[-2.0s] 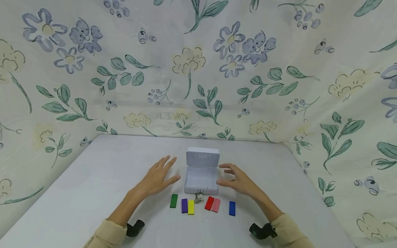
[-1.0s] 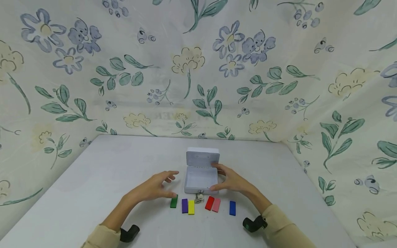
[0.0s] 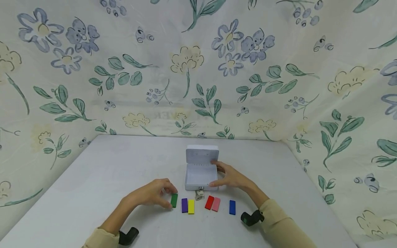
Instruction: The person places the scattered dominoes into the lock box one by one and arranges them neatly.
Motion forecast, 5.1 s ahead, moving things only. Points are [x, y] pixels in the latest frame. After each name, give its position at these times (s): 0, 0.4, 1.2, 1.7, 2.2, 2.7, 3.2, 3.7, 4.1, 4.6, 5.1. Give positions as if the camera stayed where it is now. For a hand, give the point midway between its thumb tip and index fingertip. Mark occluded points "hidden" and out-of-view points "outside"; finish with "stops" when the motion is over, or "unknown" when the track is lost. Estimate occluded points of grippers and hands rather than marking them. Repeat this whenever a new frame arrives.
green domino: [174, 200] [174, 200] [174, 200] [174, 200] [174, 198] [175, 197] [177, 195] [180, 191] [182, 189] [184, 186] [189, 182]
left hand: [168, 201] [168, 202] [168, 202] [168, 202] [168, 199] [170, 197] [171, 195] [174, 192] [176, 191] [178, 187] [182, 184]

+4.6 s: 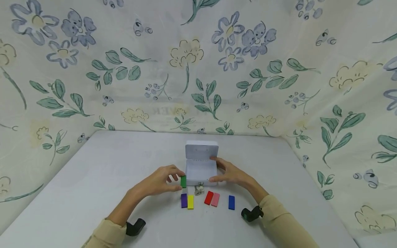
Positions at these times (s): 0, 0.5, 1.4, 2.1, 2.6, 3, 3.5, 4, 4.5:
green domino: [184, 182] [188, 179] [199, 172] [204, 171] [209, 172] [211, 171] stops
left hand: [177, 183] [182, 180] [193, 174] [198, 172] [203, 173] [204, 171] [206, 171] stops

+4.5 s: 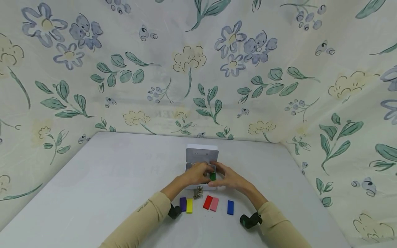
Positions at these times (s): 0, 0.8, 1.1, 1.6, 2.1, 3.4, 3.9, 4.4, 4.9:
left hand: [207, 177] [200, 178] [196, 182] [186, 188] [179, 195] [177, 202] [180, 206] [179, 205] [178, 203]

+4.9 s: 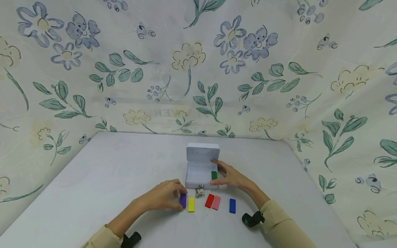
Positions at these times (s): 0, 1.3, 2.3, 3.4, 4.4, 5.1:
purple domino: [183, 200] [186, 193] [197, 183] [205, 175] [206, 175] [209, 176]
left hand: [179, 202] [181, 194] [192, 185] [199, 176] [202, 176] [203, 176]

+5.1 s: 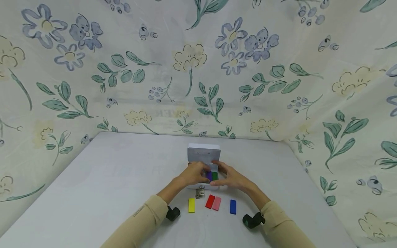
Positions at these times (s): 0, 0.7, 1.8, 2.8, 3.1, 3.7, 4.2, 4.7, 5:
left hand: [204, 176] [205, 177] [201, 175] [192, 183] [189, 188] [185, 192] [186, 196] [186, 204] [187, 207]

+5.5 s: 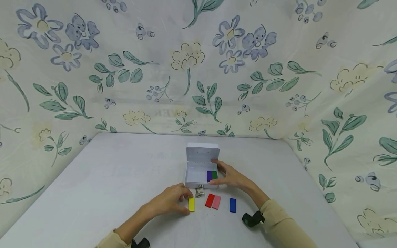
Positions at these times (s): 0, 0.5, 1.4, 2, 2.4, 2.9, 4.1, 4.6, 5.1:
yellow domino: [192, 205] [192, 204] [191, 192] [192, 190] [193, 189] [194, 188] [199, 180] [201, 177] [205, 173]
left hand: [185, 207] [186, 205] [185, 194] [185, 192] [186, 191] [187, 190] [193, 182] [195, 179] [198, 176]

